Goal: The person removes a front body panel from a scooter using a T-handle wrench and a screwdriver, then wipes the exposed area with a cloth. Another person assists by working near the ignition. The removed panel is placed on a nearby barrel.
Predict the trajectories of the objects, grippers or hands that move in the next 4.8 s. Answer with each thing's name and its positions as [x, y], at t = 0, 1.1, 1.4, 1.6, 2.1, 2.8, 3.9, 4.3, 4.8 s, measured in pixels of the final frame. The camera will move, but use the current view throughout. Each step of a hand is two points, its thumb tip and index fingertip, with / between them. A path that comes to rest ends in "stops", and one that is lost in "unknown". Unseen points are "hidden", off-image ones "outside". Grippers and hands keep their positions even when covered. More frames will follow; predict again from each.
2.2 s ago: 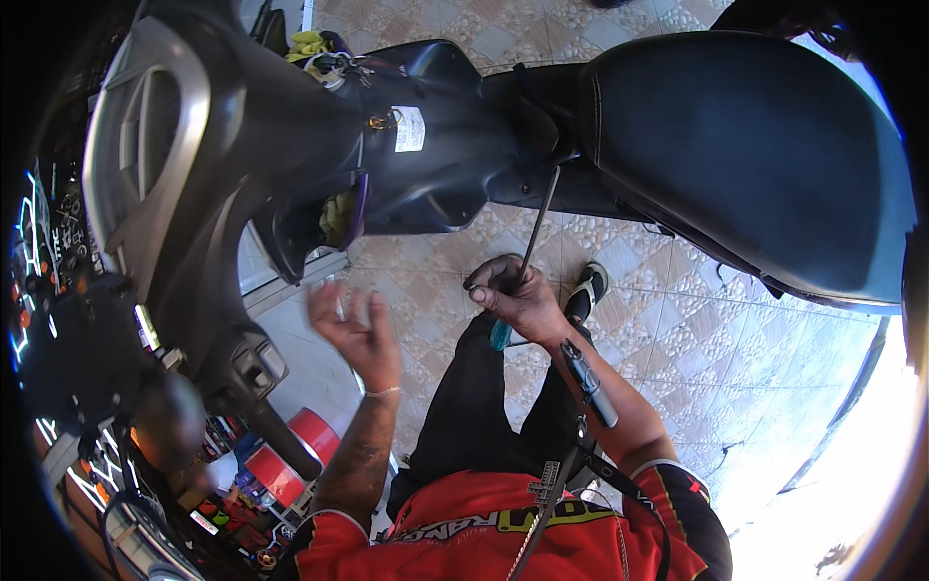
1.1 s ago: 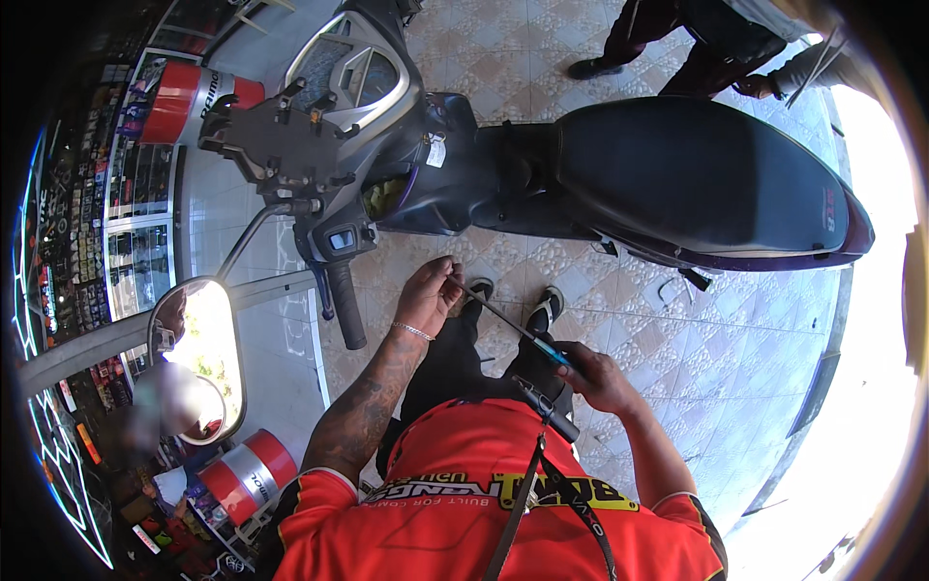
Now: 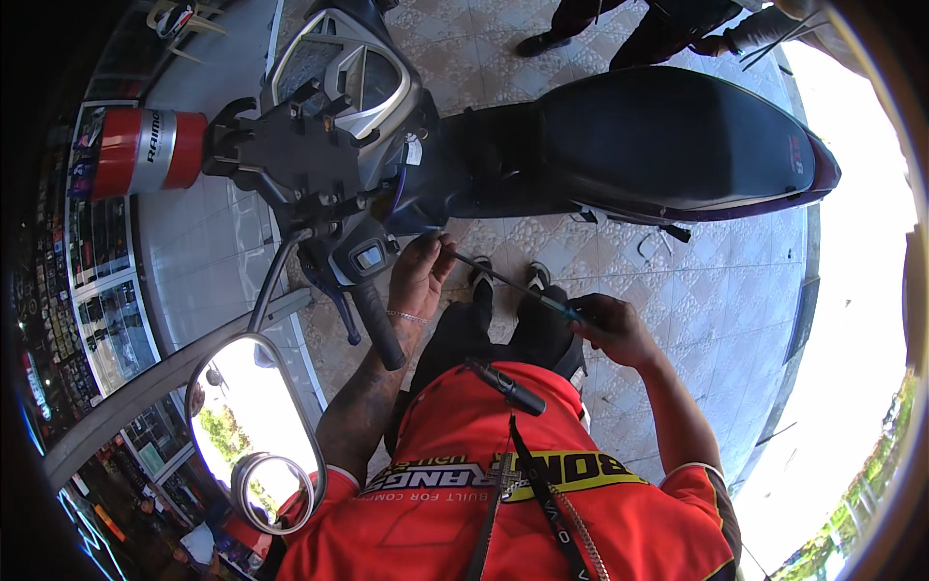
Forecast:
teal-handled screwdriver: [540, 298] [466, 193] [462, 188] [456, 187] [455, 177] [457, 169] [467, 164] [456, 163] [450, 181]
left hand: [431, 245]/[437, 236] [334, 211]/[343, 203] [321, 212]/[333, 202] [319, 212]/[332, 200] [330, 208]/[337, 199] [338, 205]/[343, 199] [342, 208]/[305, 211] [334, 208]/[305, 205] [327, 212]/[302, 207]
right hand: [575, 324]/[575, 313] [506, 217]/[486, 197] [495, 209]/[479, 194] [490, 207]/[478, 198] [497, 209]/[484, 192] [496, 189]/[480, 177] [500, 191]/[483, 173] [490, 178]/[473, 158] [478, 192]/[470, 189]

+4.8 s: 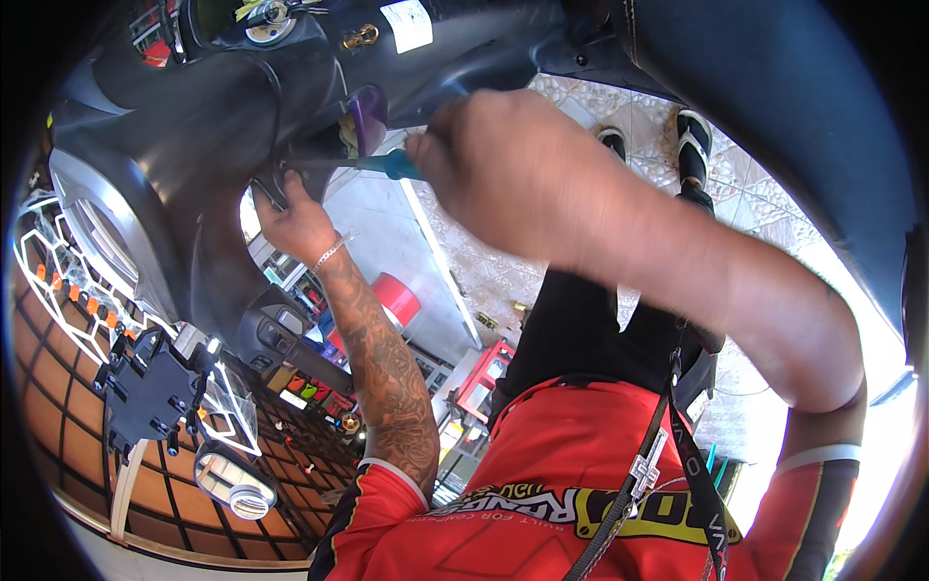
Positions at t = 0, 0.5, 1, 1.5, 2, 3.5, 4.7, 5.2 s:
teal-handled screwdriver: [380, 163] [369, 168] [362, 157] [375, 164] [378, 161] [369, 166] [360, 167] [349, 160]
left hand: [289, 175]/[265, 173] [294, 171]/[270, 174] [295, 172]/[270, 173] [296, 169]/[272, 171] [297, 169]/[279, 171] [298, 170]/[272, 172] [299, 170]/[283, 169] [299, 169]/[272, 171]
right hand: [436, 175]/[440, 150] [439, 178]/[431, 140] [417, 189]/[415, 122] [451, 190]/[457, 126] [445, 179]/[466, 178] [410, 192]/[450, 186] [415, 171]/[425, 160] [423, 189]/[414, 140]

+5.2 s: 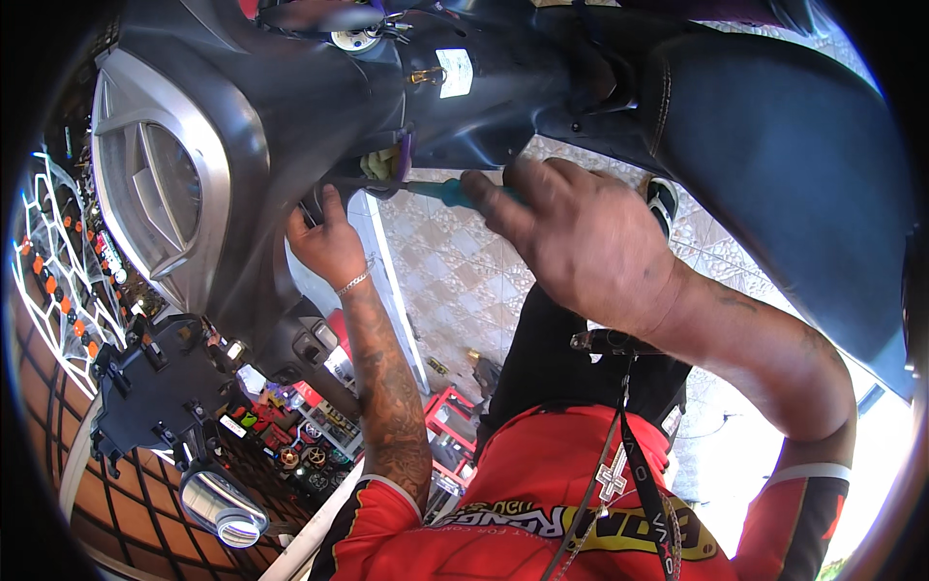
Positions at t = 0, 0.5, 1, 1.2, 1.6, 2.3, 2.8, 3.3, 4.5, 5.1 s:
teal-handled screwdriver: [433, 190] [433, 199] [432, 194] [432, 193] [431, 197] [434, 208] [651, 260] [651, 273] [665, 268] [672, 266]
left hand: [330, 186]/[298, 182] [329, 186]/[298, 181] [330, 185]/[304, 181] [330, 187]/[300, 183] [332, 186]/[307, 184] [340, 184]/[317, 183] [366, 217]/[335, 226] [399, 213]/[383, 197] [406, 149]/[390, 142] [405, 144]/[402, 142]
right hand: [497, 230]/[492, 187] [486, 237]/[492, 202] [481, 207]/[491, 210] [491, 237]/[493, 185] [478, 242]/[484, 191] [498, 241]/[511, 222] [694, 308]/[696, 288] [676, 307]/[681, 297] [675, 295]/[681, 289] [681, 287]/[685, 287]

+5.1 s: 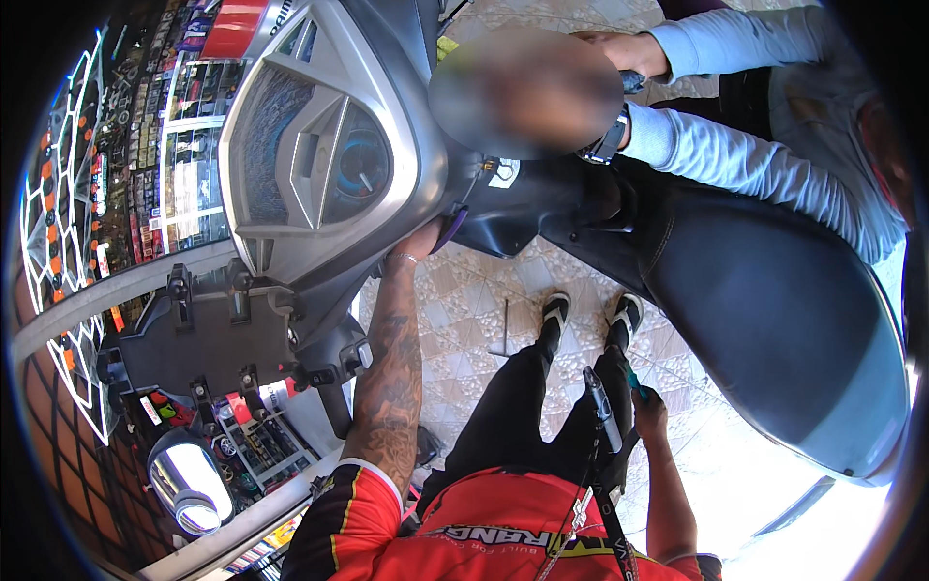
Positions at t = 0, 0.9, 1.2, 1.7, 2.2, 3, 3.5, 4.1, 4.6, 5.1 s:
teal-handled screwdriver: [630, 372] [635, 382] [643, 381] [645, 377] [650, 374] [648, 377] [650, 375] [654, 375] [655, 374] [620, 381]
left hand: [439, 212]/[435, 209] [450, 212]/[432, 195] [451, 213]/[433, 201] [454, 212]/[433, 196] [450, 209]/[430, 187] [448, 211]/[430, 193] [453, 212]/[439, 188] [443, 208]/[429, 191] [443, 207]/[431, 195] [429, 231]/[420, 218]
right hand: [635, 390]/[639, 391] [638, 400]/[641, 400] [645, 394]/[647, 396] [647, 392]/[649, 393] [654, 389]/[653, 393] [652, 393]/[653, 397] [654, 390]/[654, 394] [657, 390]/[657, 397] [659, 393]/[661, 396] [634, 427]/[633, 418]

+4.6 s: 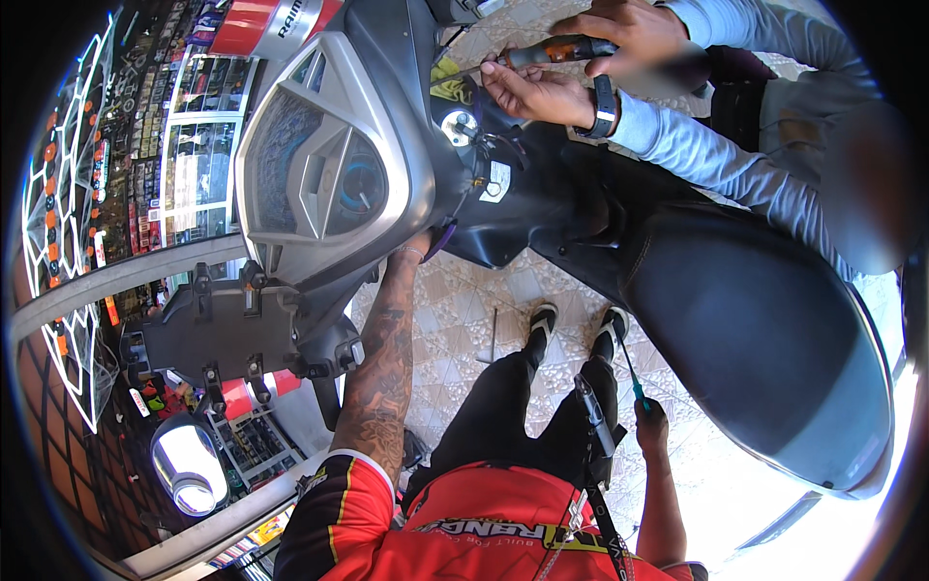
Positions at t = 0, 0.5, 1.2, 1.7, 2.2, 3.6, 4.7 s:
teal-handled screwdriver: [636, 383] [599, 388] [574, 303] [526, 251] [589, 280] [632, 319] [550, 321]
yellow cloth: hidden [424, 236] [441, 280] [466, 306] [489, 318] hidden [417, 243]
left hand: [437, 216]/[425, 204] [422, 238]/[414, 225] [452, 276]/[430, 257] [479, 310]/[464, 282] [496, 318]/[493, 298] [430, 213]/[403, 196] [505, 365]/[512, 357]
right hand: [639, 402]/[641, 405] [612, 432]/[611, 424] [496, 290]/[516, 296] [481, 301]/[495, 301] [520, 304]/[526, 313] [554, 332]/[575, 341] [512, 345]/[525, 339]

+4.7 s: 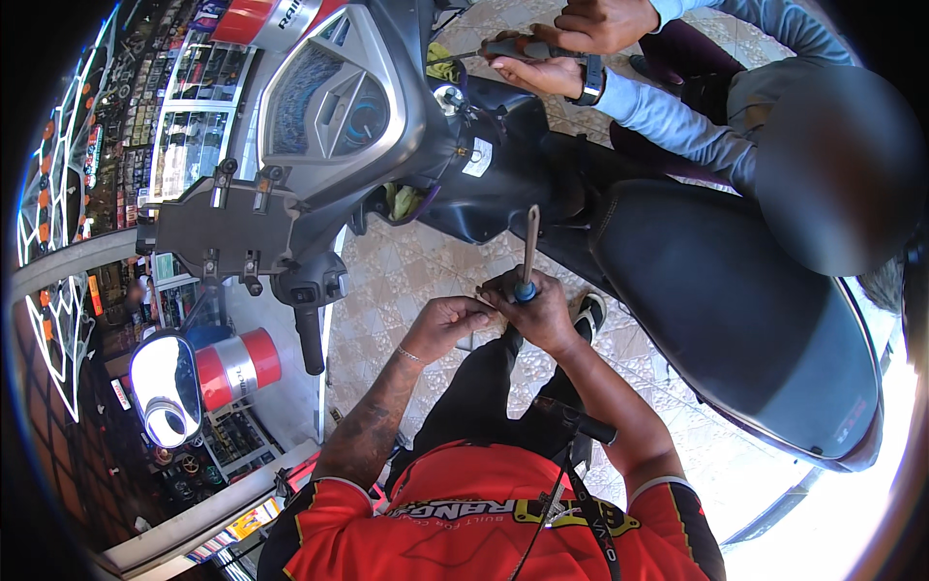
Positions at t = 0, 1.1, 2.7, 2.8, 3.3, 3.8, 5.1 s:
teal-handled screwdriver: [527, 276] [530, 360] [476, 339] [474, 332] [465, 327] [472, 315] [441, 236]
left hand: [484, 322]/[490, 316] [439, 290]/[448, 287] [404, 253]/[414, 250] [400, 249]/[409, 244] [397, 236]/[406, 233] [389, 233]/[399, 229] [394, 219]/[395, 211]
right hand: [490, 298]/[503, 294] [550, 375]/[557, 383] [492, 362]/[495, 368] [490, 358]/[501, 359] [483, 345]/[479, 363] [496, 349]/[501, 329] [450, 244]/[451, 235]

